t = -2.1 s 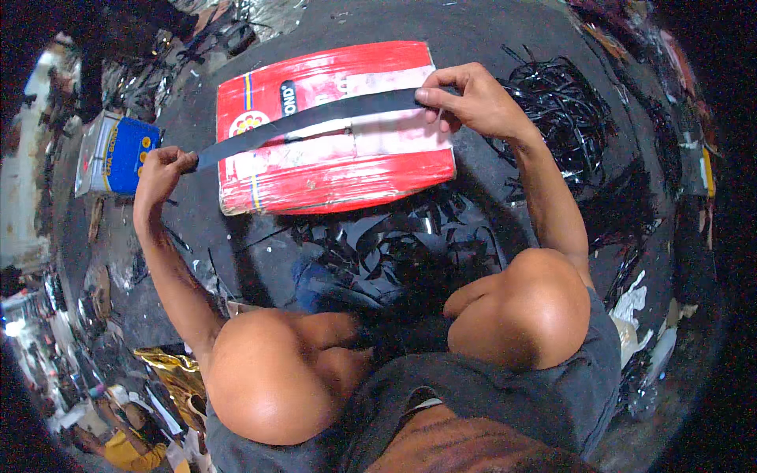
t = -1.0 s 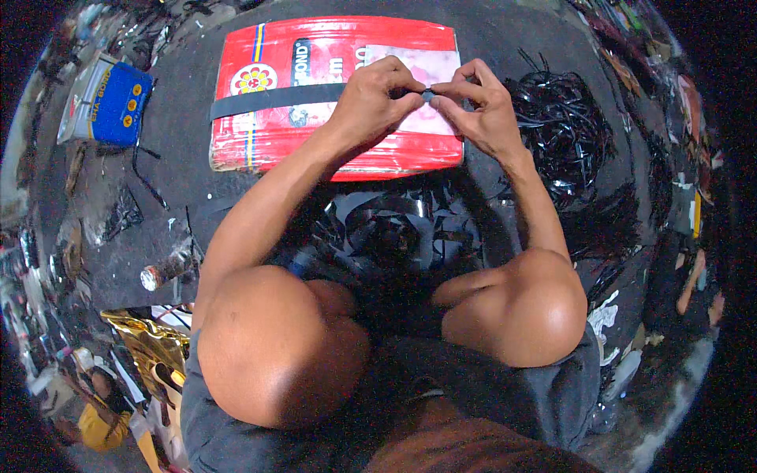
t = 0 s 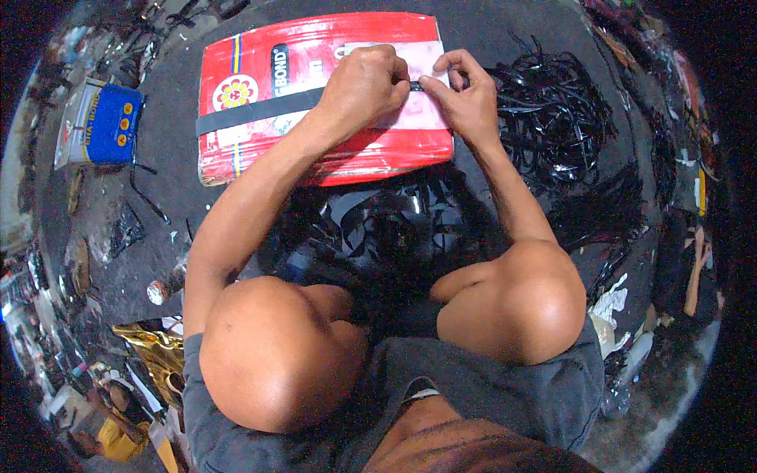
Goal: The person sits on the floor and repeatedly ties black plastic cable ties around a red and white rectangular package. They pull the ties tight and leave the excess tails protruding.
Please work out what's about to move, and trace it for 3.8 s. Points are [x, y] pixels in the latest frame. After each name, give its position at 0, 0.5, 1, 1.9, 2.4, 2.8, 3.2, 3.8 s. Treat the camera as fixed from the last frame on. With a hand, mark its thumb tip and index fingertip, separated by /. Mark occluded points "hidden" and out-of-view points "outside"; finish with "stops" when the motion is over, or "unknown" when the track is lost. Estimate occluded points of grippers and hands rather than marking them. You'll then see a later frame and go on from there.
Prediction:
black plastic strip: [300, 101] [317, 103] [316, 101] [447, 85] [449, 116] [457, 125] hidden hidden
left hand: [409, 84]/[398, 77] [438, 82]/[431, 77] [433, 85]/[428, 82] [438, 88]/[434, 84] [431, 99]/[445, 91] [426, 137]/[442, 121] [349, 224]/[335, 206] [267, 203]/[250, 191]
right hand: [424, 80]/[440, 74] [457, 73]/[451, 84] [448, 57]/[450, 62] [451, 85]/[453, 91] [461, 106]/[468, 109] [476, 112]/[484, 114] [624, 87]/[633, 93] [525, 115]/[494, 121]

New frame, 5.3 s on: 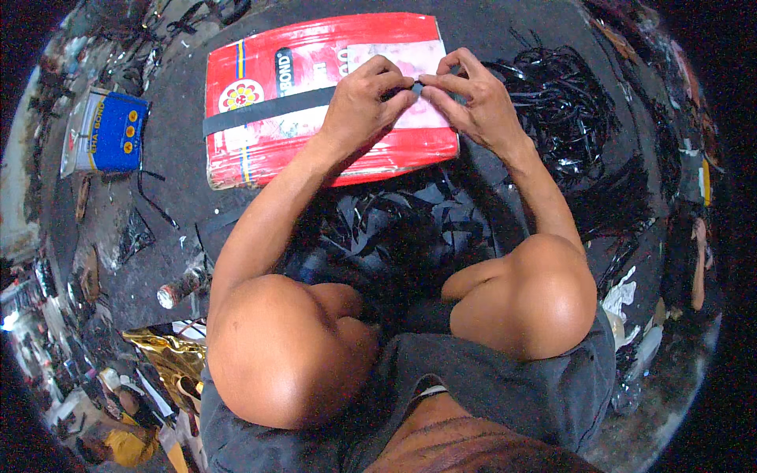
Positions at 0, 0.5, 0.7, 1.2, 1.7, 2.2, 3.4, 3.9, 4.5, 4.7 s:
black plastic strip: [305, 101] [306, 100] [306, 100] [304, 100] [324, 103] [326, 104] [457, 114] [470, 126] hidden hidden
left hand: [412, 92]/[408, 85] [409, 91]/[406, 84] [410, 89]/[407, 84] [408, 78]/[400, 77] [442, 84]/[436, 81] [442, 86]/[437, 81] [443, 88]/[440, 85] [443, 138]/[463, 120] [443, 192]/[459, 174] [405, 159]/[417, 142]
right hand: [429, 97]/[428, 83] [429, 97]/[430, 80] [428, 95]/[431, 79] [424, 79]/[443, 64] [458, 76]/[459, 87] [456, 67]/[462, 70] [463, 105]/[465, 111] [479, 117]/[489, 114] [457, 170]/[409, 139] [423, 240]/[386, 214]

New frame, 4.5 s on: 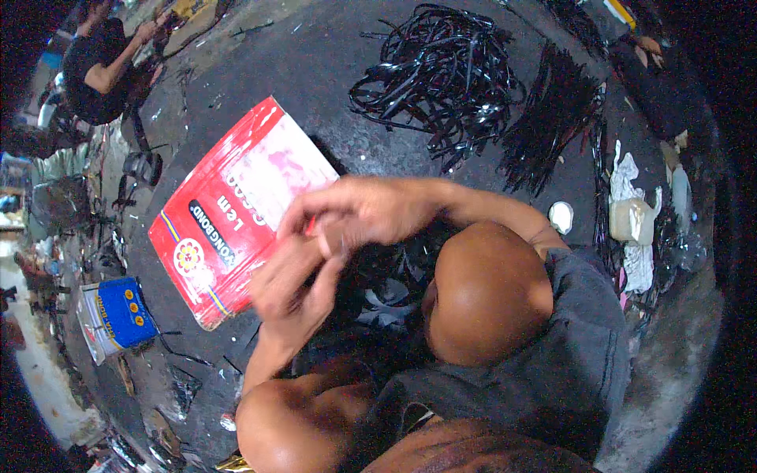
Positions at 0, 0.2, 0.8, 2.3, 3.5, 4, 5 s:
black plastic strip: hidden hidden [353, 203] [339, 234] [236, 225] [234, 220] [247, 212]
left hand: [347, 249]/[343, 230] [281, 258]/[268, 250] [322, 335]/[328, 282] [353, 283]/[341, 243] [304, 164]/[297, 153] [303, 160]/[296, 156] [318, 143]/[314, 143]
right hand: [320, 240]/[290, 231] [329, 308]/[306, 297] [393, 179]/[396, 158] [364, 185]/[328, 182] [314, 156]/[308, 144] [320, 151]/[311, 138] [329, 108]/[332, 127]

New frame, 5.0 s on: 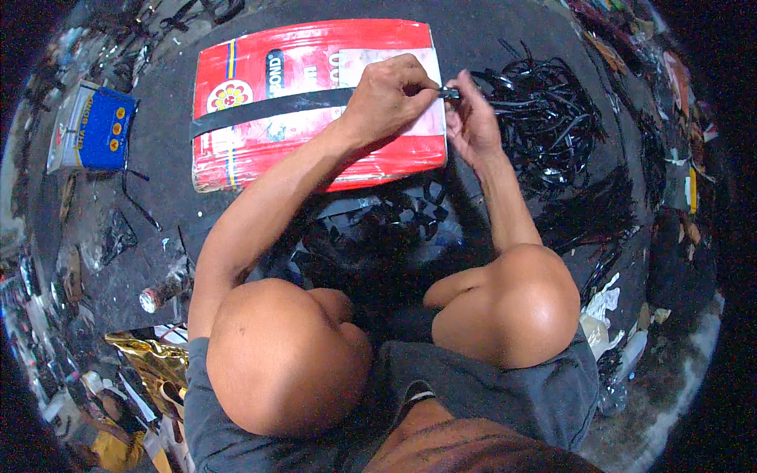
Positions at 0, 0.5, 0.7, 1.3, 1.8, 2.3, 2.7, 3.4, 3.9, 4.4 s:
black plastic strip: [313, 99] [316, 103] [350, 98] [440, 91] [443, 122] [447, 144] hidden hidden hidden hidden
black plastic strip: hidden hidden hidden hidden hidden hidden hidden [418, 187] [496, 166] [485, 185]
left hand: [434, 90]/[429, 87] [433, 92]/[431, 88] [436, 94]/[431, 88] [430, 95]/[428, 89] [433, 97]/[437, 92] [429, 118]/[440, 104] [322, 233]/[320, 210] [371, 221]/[364, 198] [361, 239]/[395, 153] [376, 275]/[372, 273]
right hand: [460, 72]/[447, 87] [445, 85]/[452, 86] [462, 120]/[476, 118] [443, 75]/[442, 78] [445, 106]/[447, 110] [456, 117]/[463, 114] [620, 103]/[626, 112] [465, 156]/[457, 139] [564, 100]/[567, 84] [638, 79]/[639, 72]

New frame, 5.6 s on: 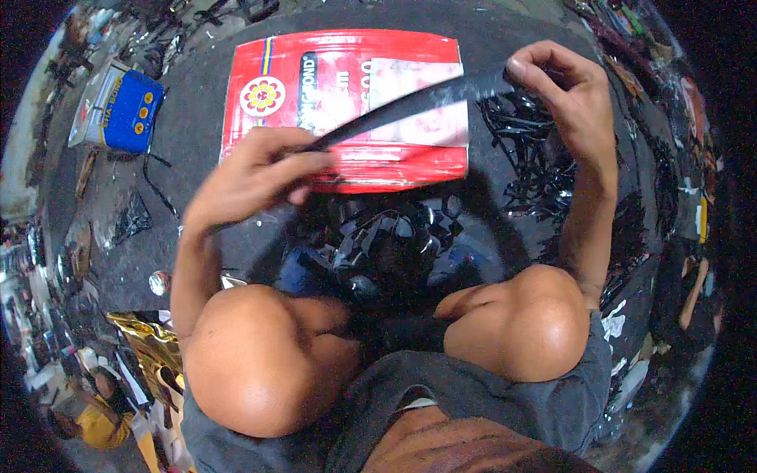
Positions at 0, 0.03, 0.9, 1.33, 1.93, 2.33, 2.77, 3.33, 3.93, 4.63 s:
black plastic strip: [384, 115] [378, 109] [321, 103] [319, 110] [317, 105] [317, 102] [318, 102] [324, 104] [336, 103] [452, 93]
left hand: [331, 163]/[331, 177] [296, 158]/[297, 171] [424, 100]/[421, 81] [427, 103]/[428, 90] [428, 105]/[428, 93] [427, 103]/[428, 90] [423, 97]/[422, 89] [432, 94]/[427, 88] [450, 95]/[446, 91] [448, 92]/[444, 90]
right hand: [505, 75]/[506, 75] [502, 70]/[503, 71] [436, 96]/[441, 76] [447, 103]/[449, 91] [445, 108]/[444, 94] [445, 108]/[446, 92] [445, 99]/[448, 89] [450, 87]/[457, 96] [461, 59]/[461, 72] [484, 121]/[492, 124]

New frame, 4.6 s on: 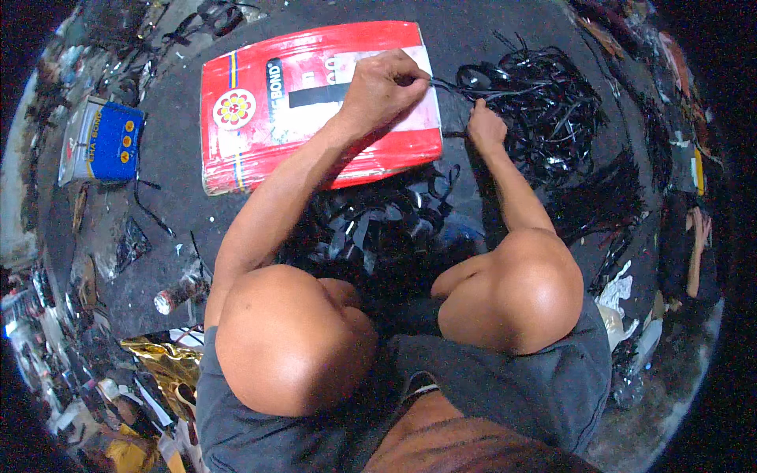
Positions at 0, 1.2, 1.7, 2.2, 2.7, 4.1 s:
black plastic strip: [432, 80] [437, 123] [445, 140] hidden hidden hidden
black plastic strip: hidden hidden hidden [430, 201] [453, 181] [291, 96]
left hand: [424, 81]/[420, 79] [416, 97]/[429, 85] [430, 200]/[448, 186] [419, 210]/[417, 201] [410, 224]/[402, 224] [180, 139]/[177, 157]
right hand: [469, 105]/[478, 107] [449, 105]/[456, 109] [476, 109]/[481, 108] [452, 158]/[440, 132] [533, 125]/[528, 128] [407, 75]/[411, 87]

